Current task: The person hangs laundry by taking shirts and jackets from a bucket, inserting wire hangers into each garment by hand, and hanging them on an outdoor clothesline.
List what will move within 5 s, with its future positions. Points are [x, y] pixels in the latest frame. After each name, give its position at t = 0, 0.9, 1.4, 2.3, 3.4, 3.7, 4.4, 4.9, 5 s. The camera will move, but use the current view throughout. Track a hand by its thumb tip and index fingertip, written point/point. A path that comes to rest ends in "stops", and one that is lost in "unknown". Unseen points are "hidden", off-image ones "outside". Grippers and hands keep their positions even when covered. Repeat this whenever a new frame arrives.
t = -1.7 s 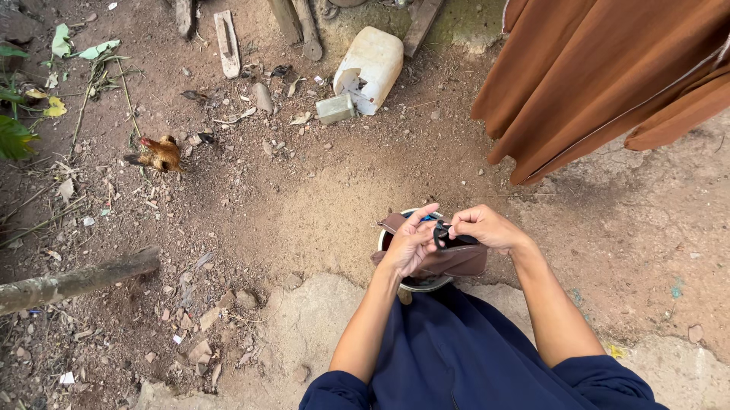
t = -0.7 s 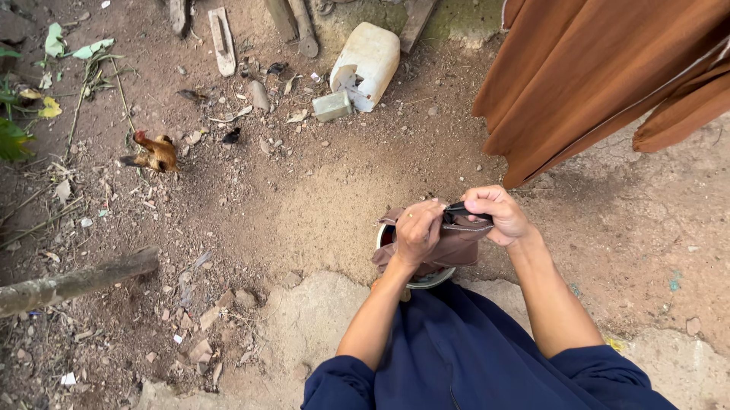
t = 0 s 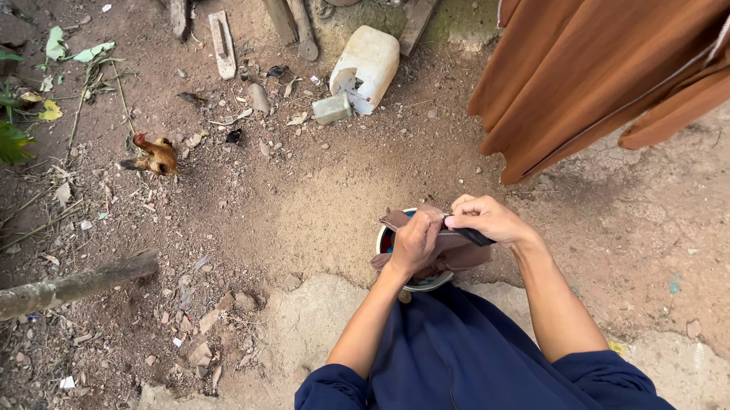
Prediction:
mauve-brown garment with black ties: [447, 253] [442, 252] [429, 253] [424, 244] [430, 248] [427, 250] [421, 238] stops
left hand: [439, 220]/[440, 218] [436, 227]/[441, 232] [431, 236]/[438, 232] [419, 252]/[400, 229] [429, 243]/[434, 232] [427, 240]/[431, 243] [426, 249]/[427, 249] stops
right hand: [451, 221]/[457, 230] [447, 219]/[450, 226] [449, 241]/[453, 243] [431, 251]/[429, 258] [444, 237]/[441, 243] [442, 236]/[438, 243] [437, 241]/[433, 247] stops

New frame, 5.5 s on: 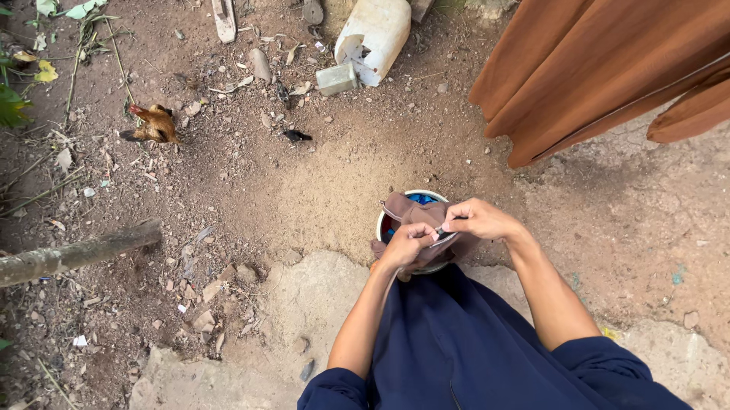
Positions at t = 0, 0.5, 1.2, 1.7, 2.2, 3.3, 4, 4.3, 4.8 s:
mauve-brown garment with black ties: [427, 223] [430, 239] [417, 227] [415, 226] [417, 229] [424, 238] [421, 232] [421, 227] [424, 224]
left hand: [435, 238]/[435, 240] [429, 225]/[430, 215] [438, 237]/[432, 218] [437, 233]/[428, 209] [427, 229]/[431, 228] [413, 229]/[421, 238] [414, 247]/[418, 245] [416, 252]/[419, 247] [421, 251]/[410, 247]
right hand: [446, 228]/[450, 232] [443, 223]/[439, 225] [436, 225]/[439, 228] [436, 214]/[433, 220] [438, 217]/[434, 223] [429, 229]/[425, 230] [420, 239]/[423, 240] [414, 242]/[420, 253] [419, 237]/[417, 241]

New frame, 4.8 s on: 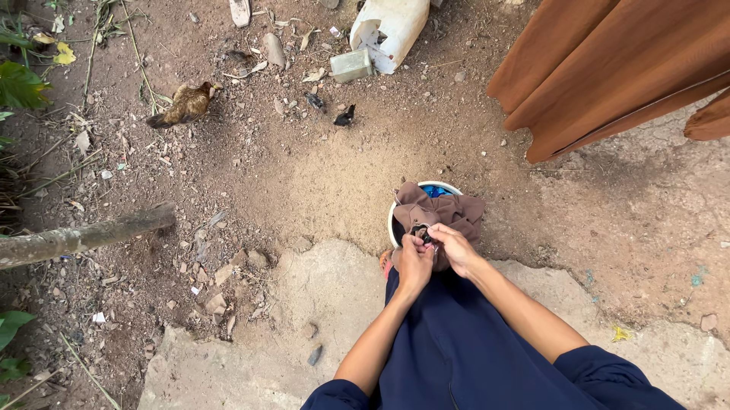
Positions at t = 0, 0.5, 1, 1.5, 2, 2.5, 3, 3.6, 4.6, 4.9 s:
left hand: [431, 245]/[420, 241] [426, 236]/[425, 238] [430, 233]/[429, 237] [431, 234]/[428, 237] [434, 233]/[433, 237] [438, 228]/[444, 228] [429, 237]/[435, 236] [418, 255]/[425, 249] [438, 245]/[442, 246] [443, 251]/[444, 250]
right hand: [430, 231]/[428, 236] [432, 229]/[426, 234] [434, 229]/[430, 232] [440, 225]/[435, 228] [450, 211]/[446, 216] [453, 223]/[446, 225] [453, 242]/[448, 234] [425, 256]/[417, 245] [455, 252]/[454, 251] [457, 247]/[460, 252]

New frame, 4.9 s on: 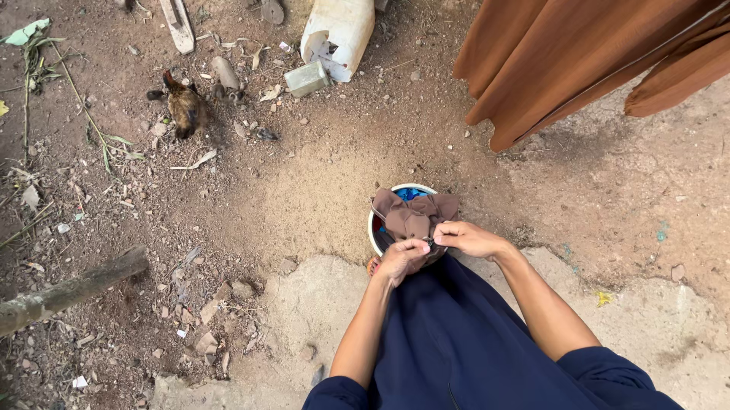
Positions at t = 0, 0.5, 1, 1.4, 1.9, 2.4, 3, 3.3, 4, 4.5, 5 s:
mauve-brown garment with black ties: [413, 221] [411, 222] [411, 219] [410, 236] [415, 238] [423, 240] [421, 238] [426, 238] [417, 229] [409, 222] [406, 225]
left hand: [426, 248]/[427, 247] [424, 232]/[424, 231] [418, 233]/[419, 232] [403, 226]/[406, 228] [416, 215]/[415, 215] [418, 224]/[419, 223] [428, 228]/[427, 228] [425, 225]/[424, 225] [426, 235]/[422, 232] [429, 236]/[429, 233] [428, 242]/[429, 229]
right hand: [438, 241]/[442, 246] [448, 223]/[446, 229] [438, 238]/[427, 228] [430, 220]/[425, 225] [431, 230]/[437, 214] [440, 209]/[430, 208] [440, 215]/[436, 205] [442, 211]/[442, 204] [434, 230]/[434, 234] [434, 219]/[432, 224] [437, 222]/[423, 219]

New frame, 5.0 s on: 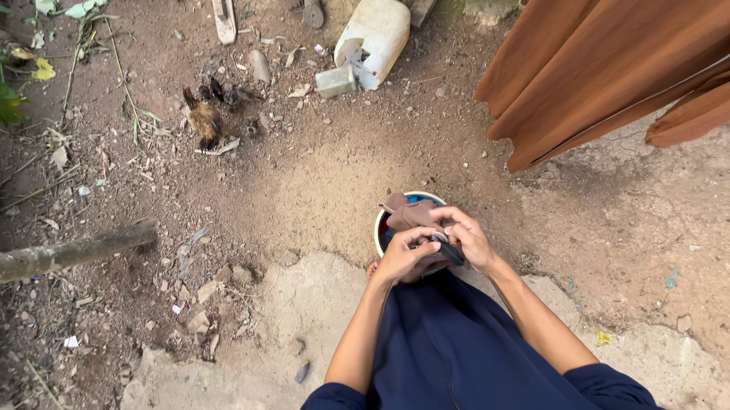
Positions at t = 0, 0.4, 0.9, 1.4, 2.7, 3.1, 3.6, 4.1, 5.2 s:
left hand: [437, 247]/[439, 236] [429, 253]/[427, 253] [418, 240]/[418, 238] [411, 239]/[421, 239] [431, 261]/[435, 250] [435, 259]/[441, 252] [439, 250]/[444, 244] [434, 240]/[440, 242] [437, 246]/[440, 247]
right hand: [448, 229]/[435, 225] [434, 244]/[435, 248] [434, 229]/[432, 234] [422, 255]/[420, 250] [437, 256]/[426, 249] [439, 247]/[441, 245] [449, 240]/[451, 232] [442, 239]/[445, 235] [446, 234]/[450, 232]

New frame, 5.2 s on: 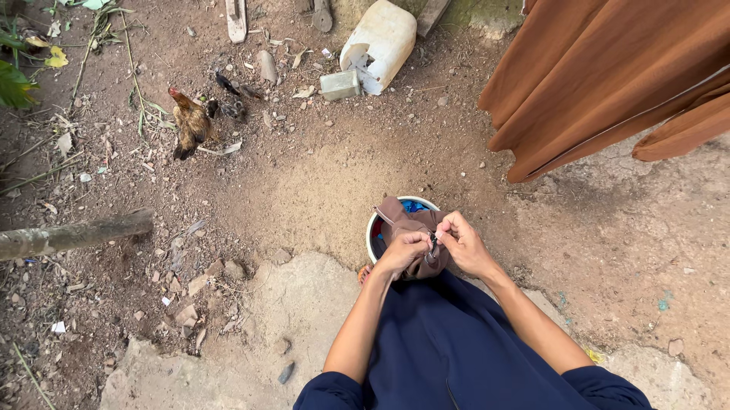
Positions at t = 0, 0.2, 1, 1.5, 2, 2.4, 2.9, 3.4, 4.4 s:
mauve-brown garment with black ties: [415, 232] [415, 233] [414, 242] [413, 240] [410, 247] [405, 242] [395, 222] [365, 204] [381, 141]
left hand: [430, 246]/[433, 247] [428, 247]/[434, 240] [419, 234]/[421, 224] [424, 251]/[427, 242] [395, 209]/[406, 216] [395, 224]/[399, 224] [332, 226]/[328, 208] [314, 172]/[299, 159] [383, 154]/[374, 109]
right hand: [439, 233]/[443, 231] [435, 233]/[442, 231] [427, 246]/[429, 230] [436, 216]/[437, 228] [426, 212]/[423, 212] [423, 220]/[420, 225] [492, 185]/[489, 196] [358, 178]/[353, 158] [404, 20]/[390, 41]

